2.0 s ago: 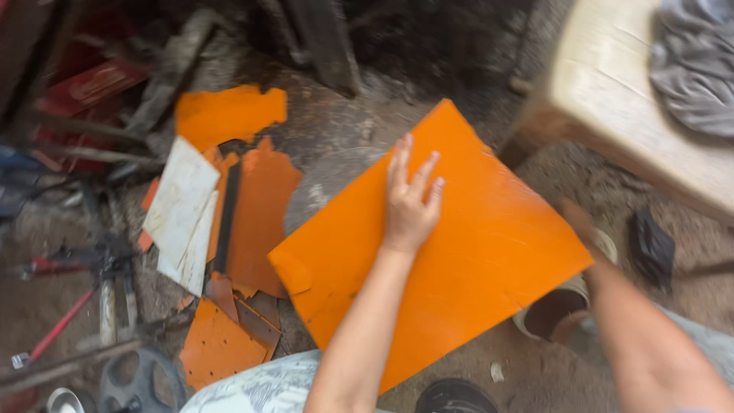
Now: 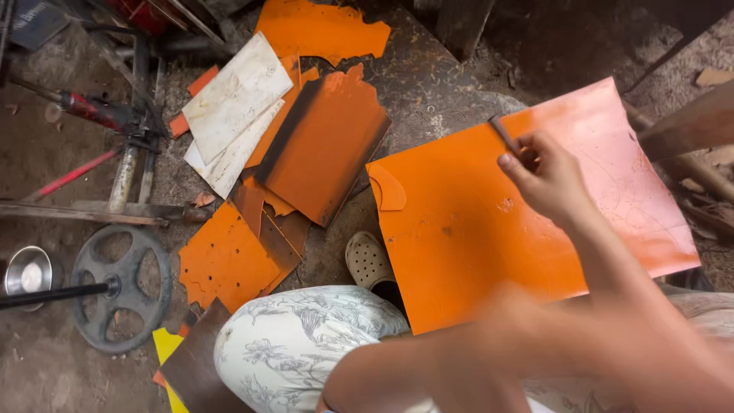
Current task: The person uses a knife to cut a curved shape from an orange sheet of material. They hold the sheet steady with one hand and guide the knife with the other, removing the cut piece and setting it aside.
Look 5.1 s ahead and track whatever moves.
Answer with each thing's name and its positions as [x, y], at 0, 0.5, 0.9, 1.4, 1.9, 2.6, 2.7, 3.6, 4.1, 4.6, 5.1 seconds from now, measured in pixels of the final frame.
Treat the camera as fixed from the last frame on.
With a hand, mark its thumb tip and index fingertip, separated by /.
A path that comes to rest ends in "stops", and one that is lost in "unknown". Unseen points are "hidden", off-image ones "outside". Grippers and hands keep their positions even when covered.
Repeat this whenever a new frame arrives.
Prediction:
large glossy orange sheet: [530, 212] [530, 212] [530, 212] [530, 212] [530, 212] [530, 212] [530, 212] [528, 204] [518, 205] [513, 216] [523, 216]
small curved orange template: [389, 187] [389, 187] [381, 173] [435, 150] [428, 165] [419, 165] [420, 165] [418, 166] stops
thin knife with dark handle: [512, 143] [501, 140] [399, 160] [452, 122] [462, 147] [431, 150] [433, 150] [566, 103] [666, 148] [646, 163] [489, 118]
left hand: [547, 358]/[586, 313] [353, 183]/[346, 177] [371, 194]/[365, 186] [336, 175]/[330, 154] [365, 180]/[362, 172] [383, 182]/[376, 173] [388, 184]/[379, 173] [383, 194]/[367, 177] [396, 206]/[376, 174] [386, 181]/[370, 161] [421, 184]/[422, 167]
right hand: [506, 160]/[513, 152] [486, 148]/[491, 137] [389, 187]/[397, 174] [452, 152]/[450, 149] [447, 173]/[452, 161] [429, 180]/[430, 163] [431, 181]/[432, 165] [541, 119]/[545, 111] [630, 163]/[636, 157] [625, 152]/[636, 148] [476, 114]/[488, 113]

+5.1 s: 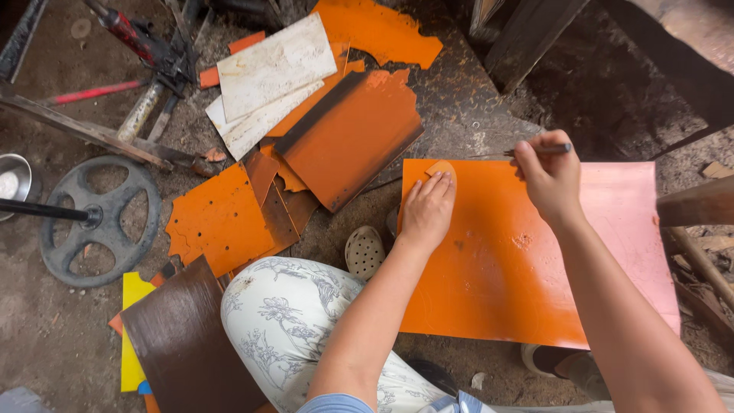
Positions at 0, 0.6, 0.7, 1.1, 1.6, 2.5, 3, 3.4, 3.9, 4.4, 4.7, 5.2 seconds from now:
thin knife with dark handle: [531, 151] [552, 86] [567, 60] [532, 54] [481, 109] [525, 127] [562, 158] [553, 157] [559, 155] [558, 155] [556, 157] [551, 155]
left hand: [446, 196]/[450, 181] [445, 200]/[450, 183] [435, 176]/[436, 157] [432, 114]/[399, 84] [451, 201]/[454, 183] [435, 188]/[444, 169] [441, 198]/[439, 178] [436, 186]/[430, 162] [439, 200]/[432, 166] [442, 203]/[433, 169] stops
right hand: [521, 145]/[531, 148] [563, 74]/[557, 87] [573, 62]/[562, 66] [513, 39]/[486, 40] [491, 90]/[480, 102] [548, 114]/[531, 121] [566, 149]/[568, 151] [560, 148]/[558, 152] [564, 146]/[563, 149] [563, 146]/[562, 149] [561, 148]/[560, 152] [557, 147]/[555, 150]

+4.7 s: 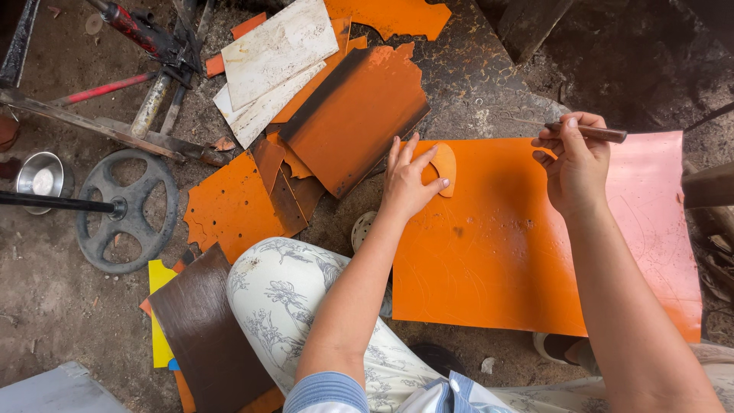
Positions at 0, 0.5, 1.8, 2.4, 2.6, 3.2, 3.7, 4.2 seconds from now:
thin knife with dark handle: [564, 128] [559, 127] [472, 115] [462, 117] [462, 118] [534, 63] [491, 130] [492, 138]
left hand: [445, 184]/[435, 149] [447, 185]/[438, 149] [448, 186]/[452, 172] stops
right hand: [570, 118]/[569, 122] [565, 118]/[563, 121] [462, 113]/[472, 115] [451, 116]/[462, 120] [449, 116]/[460, 121] [512, 68]/[521, 67] [486, 118]/[494, 132] [487, 129]/[498, 142]

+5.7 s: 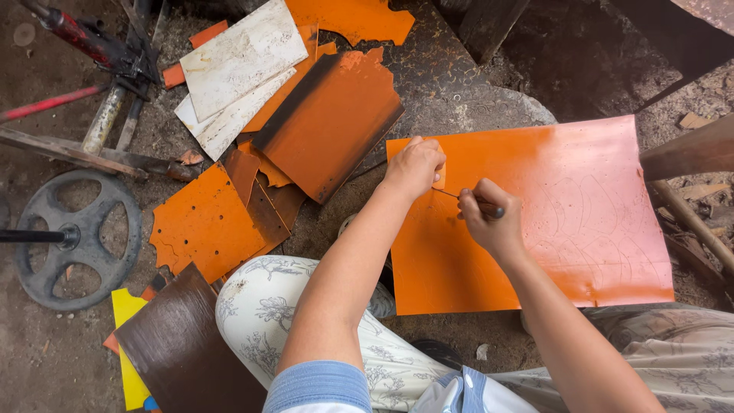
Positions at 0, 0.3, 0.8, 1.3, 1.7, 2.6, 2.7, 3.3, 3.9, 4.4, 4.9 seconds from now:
small curved orange template: [439, 169] [439, 169] [439, 169] [439, 169] [439, 169] [439, 169] [439, 169] [431, 146] [446, 154] [459, 160] [459, 161]
thin knife with dark handle: [468, 201] [486, 196] [456, 182] [445, 181] [445, 181] [457, 197] [458, 196] [606, 171] [640, 175] [623, 180] [613, 182]
left hand: [431, 173]/[432, 172] [434, 170]/[438, 171] [431, 153]/[443, 144] [425, 151]/[431, 149] [425, 157]/[430, 150] [427, 151]/[434, 148] [426, 150]/[433, 148] [428, 158]/[434, 119] [470, 159]/[472, 156] [449, 170]/[442, 138] [454, 179]/[449, 147]
right hand: [465, 191]/[474, 208] [487, 182]/[492, 197] [445, 173]/[453, 182] [432, 170]/[440, 177] [430, 171]/[439, 177] [449, 185]/[466, 198] [451, 188]/[465, 203] [604, 164]/[609, 164] [644, 165]/[642, 168] [621, 171]/[623, 172] [610, 173]/[612, 173]

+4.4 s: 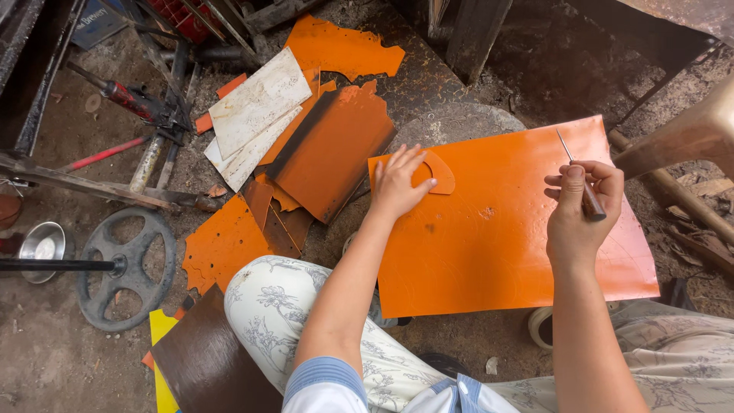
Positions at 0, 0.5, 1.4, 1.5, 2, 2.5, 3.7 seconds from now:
thin knife with dark handle: [579, 176] [571, 178] [581, 175] [582, 174] [532, 161] [467, 151] [468, 156]
left hand: [432, 182]/[424, 154] [438, 191]/[432, 161] [390, 165]/[388, 150] [389, 161]/[389, 151] [441, 186]/[438, 167] stops
right hand: [574, 167]/[580, 168] [565, 170]/[570, 170] [577, 170]/[591, 178] [577, 169]/[591, 176] [524, 155]/[535, 152] [464, 143]/[470, 151] [464, 151]/[465, 154]

